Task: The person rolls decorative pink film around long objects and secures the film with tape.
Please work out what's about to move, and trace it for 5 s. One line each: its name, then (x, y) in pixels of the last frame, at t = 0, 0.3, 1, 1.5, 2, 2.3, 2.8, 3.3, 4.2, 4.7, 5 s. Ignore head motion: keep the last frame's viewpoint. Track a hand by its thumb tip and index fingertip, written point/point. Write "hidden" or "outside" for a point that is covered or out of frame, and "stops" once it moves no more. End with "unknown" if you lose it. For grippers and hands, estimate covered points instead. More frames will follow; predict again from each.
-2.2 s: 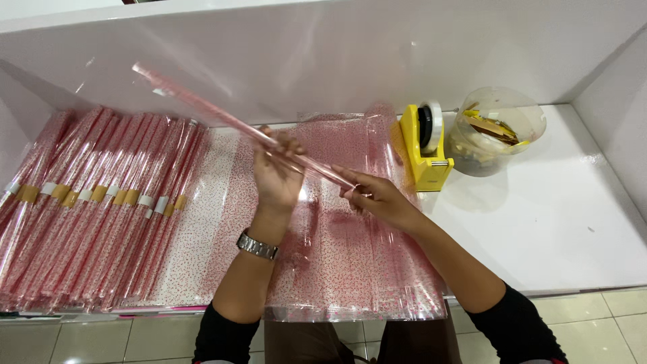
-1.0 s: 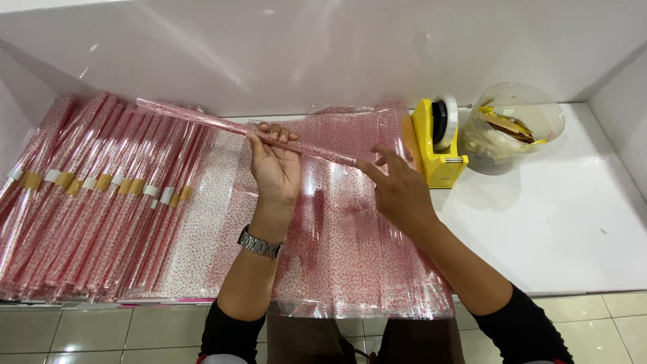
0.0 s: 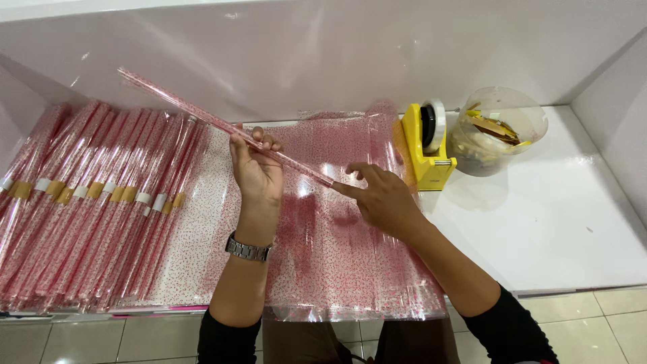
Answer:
rolled pink film tube: (228, 128) (201, 108) (318, 181) (295, 173) (256, 166) (269, 165) (269, 171) (232, 174) (219, 167) (229, 161) (226, 146)
left hand: (231, 137)/(240, 126) (213, 131)/(220, 111) (347, 190)/(347, 175) (328, 162)/(313, 185) (315, 164)/(297, 169) (307, 152)/(296, 174) (301, 165)/(293, 177) (204, 156)/(234, 185) (223, 150)/(250, 179) (225, 152)/(247, 171) (221, 153)/(246, 150)
right hand: (360, 193)/(338, 187) (355, 208)/(340, 181) (357, 186)/(360, 180) (382, 185)/(384, 183) (408, 144)/(384, 178) (407, 184)/(381, 177) (382, 202)/(385, 197) (355, 190)/(344, 177) (356, 185)/(363, 179) (367, 188)/(346, 186) (380, 176)/(349, 183)

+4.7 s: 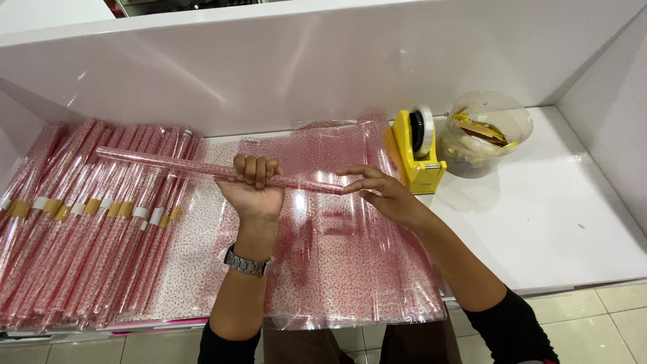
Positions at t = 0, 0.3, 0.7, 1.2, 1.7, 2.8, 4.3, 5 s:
rolled pink film tube: (222, 172) (219, 157) (221, 131) (279, 122) (293, 121) (307, 132) (343, 153) (341, 151)
brown paper strip: hidden hidden hidden hidden (468, 121) (485, 108) (353, 160) (346, 160)
left hand: (219, 163)/(240, 181) (215, 164)/(239, 161) (228, 142)/(229, 121) (288, 147)/(279, 127) (299, 151)/(291, 128) (309, 157)/(300, 134) (339, 174)/(332, 149) (338, 172)/(332, 159)
right hand: (359, 193)/(338, 192) (371, 181)/(342, 189) (402, 191)/(389, 182) (475, 131)/(471, 120) (484, 121)/(483, 106) (502, 115)/(502, 107) (353, 158)/(358, 149) (340, 161)/(350, 142)

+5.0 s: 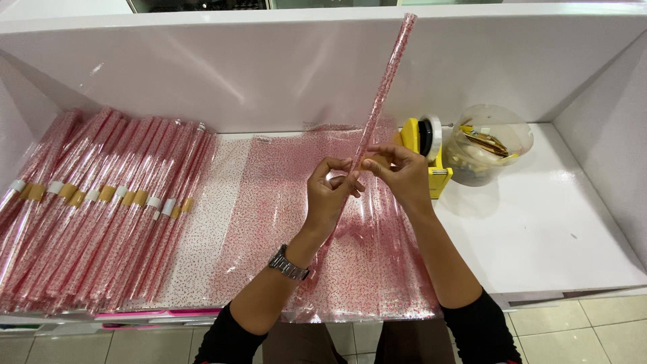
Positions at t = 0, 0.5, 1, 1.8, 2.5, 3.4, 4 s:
rolled pink film tube: (360, 154) (360, 152) (370, 145) (382, 153) (377, 153) (356, 143) (346, 139)
brown paper strip: (364, 163) (340, 156) (359, 166) (365, 182) (367, 180) (352, 165) (345, 160)
left hand: (357, 173)/(350, 161) (353, 173)/(343, 178) (357, 177)/(347, 181) (349, 181)/(363, 176) (359, 186)/(359, 179) (348, 172)/(349, 157) (342, 170)/(340, 156)
right hand: (360, 163)/(369, 146) (361, 162)/(395, 119) (365, 167)/(384, 123) (370, 182)/(360, 142) (380, 172)/(380, 130) (445, 158)/(443, 164) (437, 181)/(442, 187)

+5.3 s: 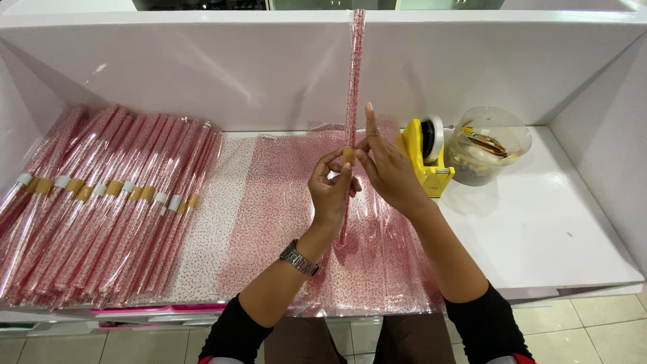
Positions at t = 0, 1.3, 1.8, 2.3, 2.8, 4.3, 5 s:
rolled pink film tube: (351, 136) (389, 137) (377, 142) (353, 137) (297, 111) hidden hidden
brown paper strip: (349, 156) (379, 161) (373, 156) (352, 146) (296, 116) hidden hidden
pink dotted film sheet: hidden hidden hidden hidden (322, 226) (312, 234) (312, 235)
left hand: (348, 166)/(343, 150) (369, 171)/(378, 166) (379, 182)/(364, 150) (358, 171)/(344, 148) (303, 144)/(288, 125) (280, 302)/(286, 289) (290, 282)/(291, 280)
right hand: (358, 151)/(368, 106) (367, 167)/(384, 112) (445, 175)/(425, 165) (388, 222)/(402, 165) (402, 197)/(399, 194) (409, 195)/(404, 193) (411, 198)/(406, 195)

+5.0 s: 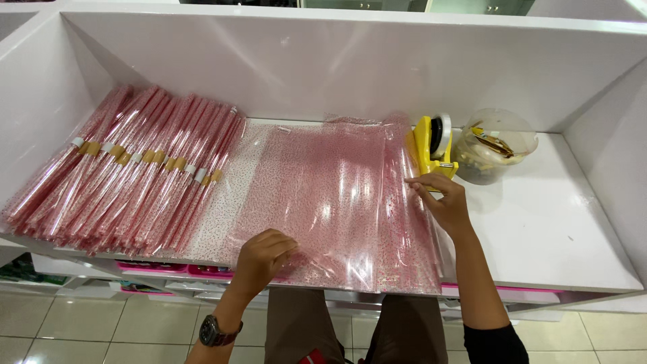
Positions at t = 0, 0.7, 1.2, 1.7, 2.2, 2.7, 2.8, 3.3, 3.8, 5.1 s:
pink dotted film sheet: (318, 207) (321, 208) (327, 205) (329, 201) (322, 201) (335, 196) (350, 191) (351, 192) (354, 191) (371, 180)
left hand: (295, 250)/(296, 249) (312, 261)/(305, 259) (363, 278)/(370, 260) (348, 272)/(364, 257) (345, 261)/(345, 262) (345, 264)/(345, 241) (343, 260)/(341, 262) (353, 261)/(374, 252) (340, 253)/(353, 247) (341, 234)/(362, 231)
right hand: (413, 184)/(408, 181) (363, 265)/(349, 252) (375, 256)/(375, 224) (396, 254)/(389, 223) (383, 207)/(388, 176) (402, 189)/(391, 166) (417, 188)/(401, 164) (398, 194)/(396, 162) (410, 194)/(400, 162) (421, 189)/(416, 153)

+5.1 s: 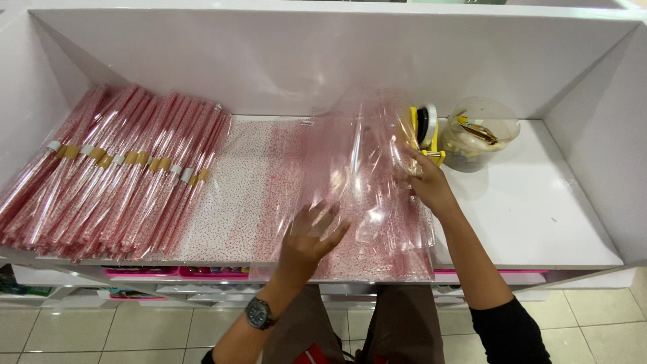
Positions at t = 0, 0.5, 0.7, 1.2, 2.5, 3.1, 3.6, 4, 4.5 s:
pink dotted film sheet: (359, 172) (380, 159) (431, 152) (452, 134) (335, 191) (325, 191) (322, 196) (324, 193) (324, 199)
left hand: (332, 227)/(352, 223) (351, 254)/(371, 235) (375, 271)/(381, 233) (380, 277)/(379, 235) (309, 250)/(315, 239) (323, 252)/(322, 234) (328, 256)/(315, 232) (326, 255)/(332, 240) (298, 258)/(269, 228)
right hand: (408, 178)/(402, 143) (439, 165)/(426, 127) (481, 153)/(468, 105) (539, 106)/(516, 37) (328, 166)/(315, 158) (351, 229)/(334, 246) (355, 186)/(344, 167) (349, 179)/(349, 167) (395, 220)/(376, 209)

